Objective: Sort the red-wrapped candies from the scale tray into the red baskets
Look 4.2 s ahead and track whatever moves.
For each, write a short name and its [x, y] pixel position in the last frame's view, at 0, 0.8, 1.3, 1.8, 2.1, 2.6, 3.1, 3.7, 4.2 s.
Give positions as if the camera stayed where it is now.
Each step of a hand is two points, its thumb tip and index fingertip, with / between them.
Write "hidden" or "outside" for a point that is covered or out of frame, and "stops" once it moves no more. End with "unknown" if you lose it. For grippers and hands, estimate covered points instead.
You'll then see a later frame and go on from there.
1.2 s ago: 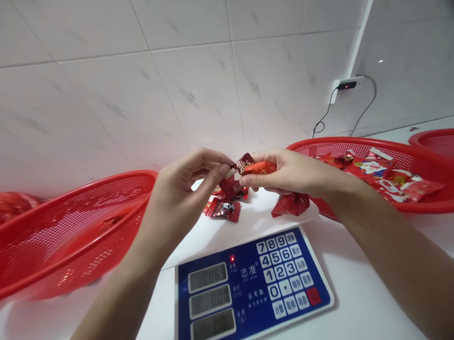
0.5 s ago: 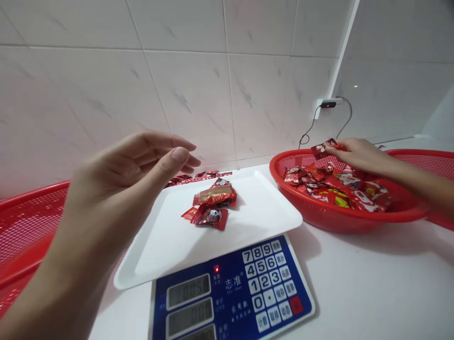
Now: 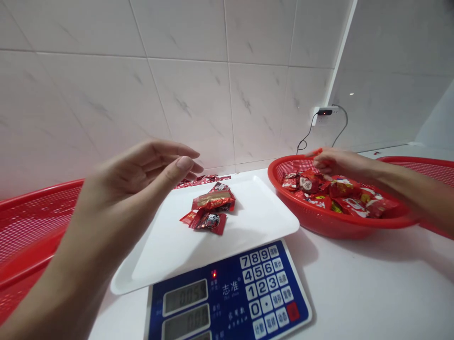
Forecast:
small orange-red candy: [315, 153] [216, 194] [216, 184] [223, 191] [223, 190] [221, 190] [220, 193] [192, 205] [184, 208]
left hand: [196, 155]/[198, 157] [218, 194]/[212, 204] [214, 184]/[217, 187] [228, 196]/[222, 197] [227, 197]/[219, 195] [228, 200]/[217, 195] [226, 199]/[217, 197] [198, 194]/[192, 203] [199, 180]/[196, 189]
right hand: [310, 155]/[309, 163] [215, 204]/[219, 219] [214, 190]/[222, 206] [218, 200]/[219, 196] [214, 196]/[219, 200] [217, 196]/[212, 198] [220, 195]/[220, 199] [235, 170]/[232, 167] [239, 167]/[235, 164]

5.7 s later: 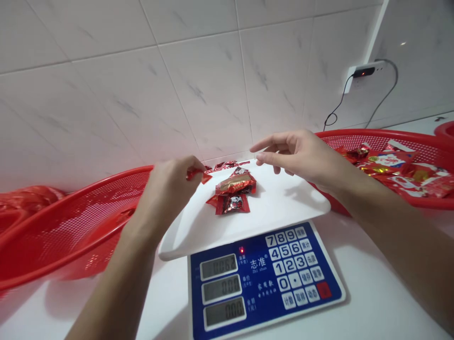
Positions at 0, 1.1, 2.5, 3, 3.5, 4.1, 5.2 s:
bunch of red and gold candy packets: [233, 191] [242, 188] hidden hidden hidden hidden hidden
red cartoon packet with pale back: hidden hidden hidden hidden [343, 144] [249, 139] [259, 152]
maroon candy packet with white lettering: hidden hidden hidden hidden hidden [257, 170] [267, 174]
left hand: [199, 174]/[204, 175] [245, 195]/[257, 188] unknown
right hand: [252, 158]/[248, 153] [262, 145]/[258, 146] [323, 141]/[319, 143] [349, 192]/[327, 171] [344, 153]/[333, 147] [242, 160]/[235, 143] [248, 173]/[247, 162]

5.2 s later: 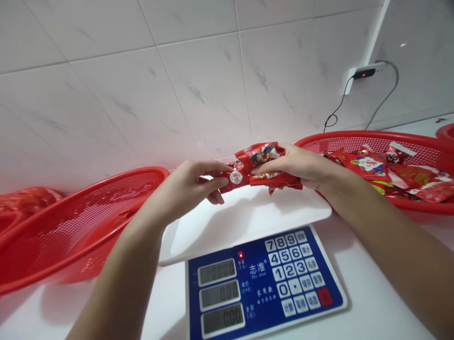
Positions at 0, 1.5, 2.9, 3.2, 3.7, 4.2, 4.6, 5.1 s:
small red candy with round white label: [234, 177] [237, 174] [229, 202] stops
red cartoon packet with pale back: [258, 155] [258, 150] [248, 162] [248, 162] [244, 164] [233, 163] [229, 161] [233, 163]
maroon candy packet with white lettering: [266, 178] [265, 173] [253, 191] [254, 192] [259, 199] hidden hidden hidden
red packet with gold lettering: [287, 181] [282, 181] hidden hidden hidden [281, 176] [282, 172] [279, 169]
left hand: [233, 180]/[237, 181] [238, 178]/[224, 175] [258, 171]/[242, 170] [256, 169]/[242, 168] [247, 172]/[241, 175] [237, 158]/[225, 164] [236, 160]/[212, 161] [236, 158]/[222, 161]
right hand: [247, 176]/[246, 165] [243, 167]/[248, 161] [241, 181]/[243, 176] [242, 181]/[241, 173] [244, 197]/[239, 182] [246, 181]/[237, 173] [243, 178]/[241, 172] [241, 170]/[245, 171]

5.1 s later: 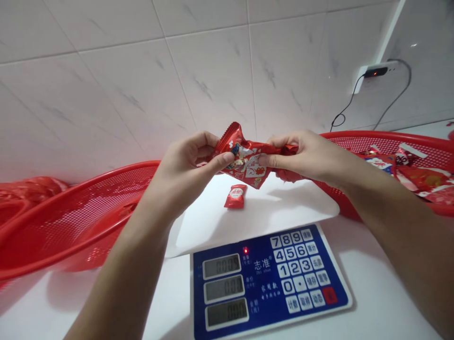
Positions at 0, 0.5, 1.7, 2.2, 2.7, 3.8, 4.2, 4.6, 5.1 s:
red cartoon packet with pale back: [243, 158] [232, 148] [242, 162] [244, 174] [245, 184] stops
maroon candy packet with white lettering: hidden hidden hidden [266, 132] [254, 143] [245, 164] [246, 164] [240, 153] [244, 162]
red packet with gold lettering: [289, 165] [299, 161] [297, 161] [304, 149] [294, 155] [290, 168] [290, 165] [291, 164] [283, 160]
left hand: [246, 152]/[231, 155] [218, 146]/[214, 143] [240, 140]/[236, 157] unknown
right hand: [250, 165]/[253, 167] [267, 121]/[266, 160] [262, 153]/[259, 153] [270, 139]/[263, 134] [262, 150]/[257, 136] [254, 165]/[255, 159] [259, 168]/[257, 161] [251, 151]/[253, 160] [251, 159]/[249, 143]

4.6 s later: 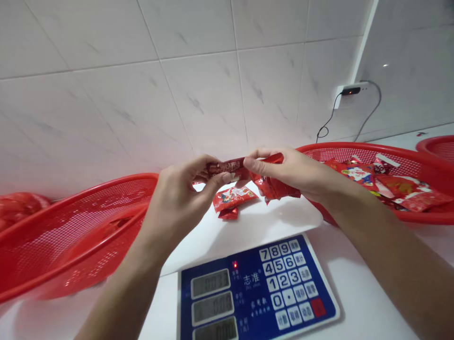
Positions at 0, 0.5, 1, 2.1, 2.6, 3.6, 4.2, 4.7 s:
maroon candy packet with white lettering: [227, 169] [232, 177] [231, 182] [229, 196] hidden hidden hidden hidden
red packet with gold lettering: [274, 179] [269, 174] [269, 177] [266, 157] [236, 174] [235, 172] [234, 176] [236, 178]
left hand: [232, 173]/[230, 176] [242, 190]/[233, 173] [244, 188]/[243, 191] [238, 174]/[236, 181] [242, 182]/[230, 172] [219, 156]/[216, 149] [237, 168]/[234, 174] [241, 174]/[233, 179]
right hand: [237, 168]/[240, 175] [239, 174]/[237, 159] [241, 180]/[239, 171] [259, 140]/[259, 136] [237, 171]/[230, 161] [237, 173]/[234, 164] [237, 175]/[230, 170] [239, 178]/[233, 172]

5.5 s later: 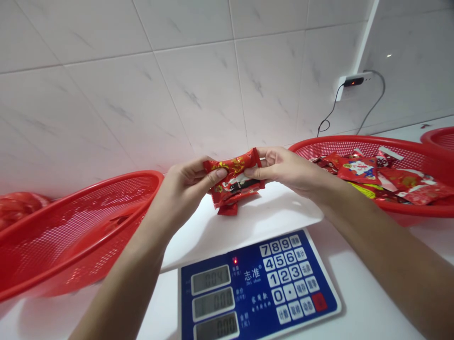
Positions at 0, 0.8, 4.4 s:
left hand: [237, 172]/[228, 180] [228, 181]/[222, 193] unknown
right hand: [238, 175]/[235, 168] [250, 157]/[244, 142] [311, 178]/[317, 194]

